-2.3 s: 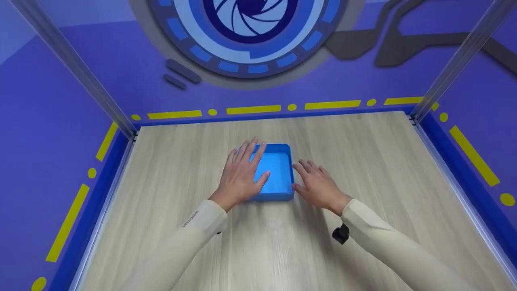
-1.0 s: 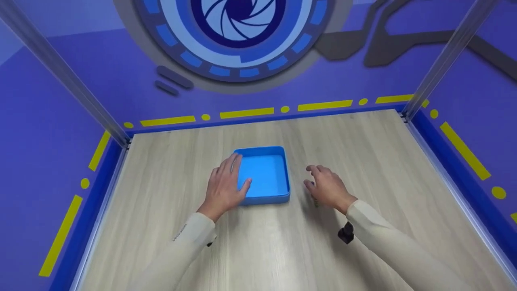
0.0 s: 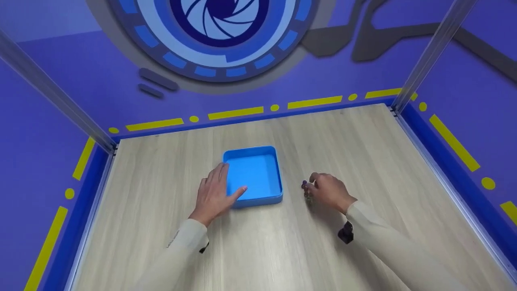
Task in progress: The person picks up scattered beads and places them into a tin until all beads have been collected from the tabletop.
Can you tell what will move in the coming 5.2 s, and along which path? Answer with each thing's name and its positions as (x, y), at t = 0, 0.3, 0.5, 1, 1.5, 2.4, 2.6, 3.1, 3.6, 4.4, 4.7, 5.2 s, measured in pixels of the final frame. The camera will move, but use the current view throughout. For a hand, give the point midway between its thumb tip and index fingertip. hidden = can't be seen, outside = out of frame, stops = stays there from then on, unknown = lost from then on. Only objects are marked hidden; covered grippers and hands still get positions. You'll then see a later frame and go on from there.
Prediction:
small green glass bead: hidden hidden hidden hidden hidden hidden hidden hidden hidden (303, 187) (301, 186) (292, 183)
left hand: (240, 178) (239, 181) (239, 183) (238, 188) (237, 189) unknown
right hand: (311, 187) (311, 191) (311, 193) (312, 197) (312, 197) (311, 197) (312, 197) (312, 195) (312, 194) (306, 191) (302, 189) (294, 186)

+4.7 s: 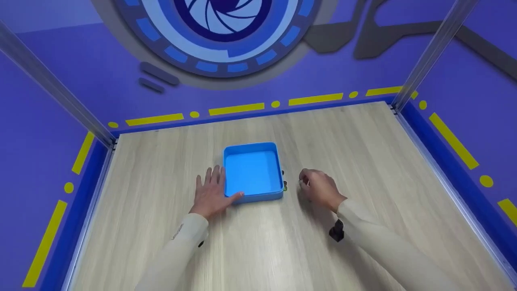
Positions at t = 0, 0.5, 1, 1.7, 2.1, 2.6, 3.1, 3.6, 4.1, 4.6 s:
small green glass bead: (301, 182) (293, 179) (286, 178) (280, 177) (277, 177) (266, 178) (262, 178) (261, 177) (259, 175) (256, 179)
right hand: (303, 185) (295, 182) (289, 179) (282, 180) (279, 180) (269, 181) (264, 182) (263, 180) (260, 179) (258, 182)

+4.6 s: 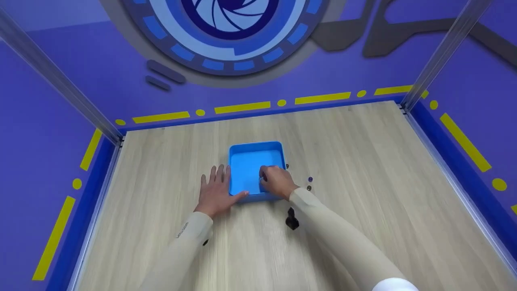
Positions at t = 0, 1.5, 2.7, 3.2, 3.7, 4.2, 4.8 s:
small green glass bead: (261, 179) (259, 183) (233, 181) stops
right hand: (264, 181) (262, 183) (278, 168) (290, 166) (296, 166) (304, 167) (310, 168)

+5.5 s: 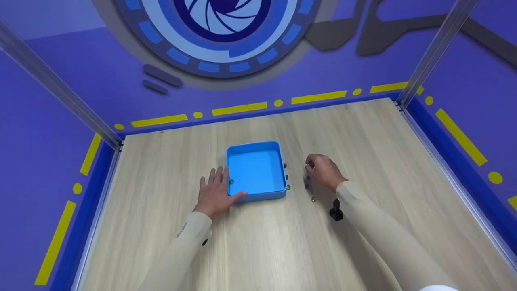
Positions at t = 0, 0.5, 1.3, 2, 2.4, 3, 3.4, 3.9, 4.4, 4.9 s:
right hand: (309, 169) (310, 177) (313, 192) (315, 203) (314, 203) (312, 202) (311, 200) (310, 196) (305, 195) (300, 195)

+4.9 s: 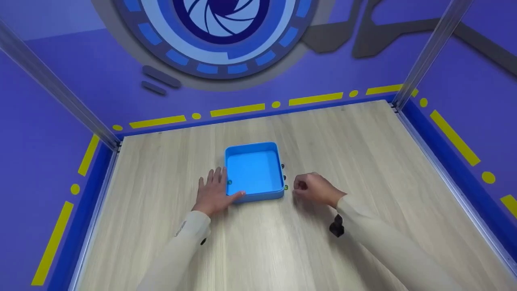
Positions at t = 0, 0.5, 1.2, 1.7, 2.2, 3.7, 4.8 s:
right hand: (297, 194) (294, 192) (289, 185) (288, 184) (285, 183) (277, 183) (272, 184)

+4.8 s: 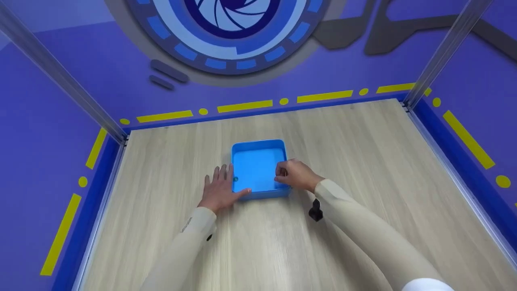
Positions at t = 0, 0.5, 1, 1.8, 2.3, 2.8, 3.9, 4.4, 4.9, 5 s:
right hand: (279, 182) (275, 182) (272, 181) (265, 182) (264, 182) (265, 183) (263, 185) (263, 182) stops

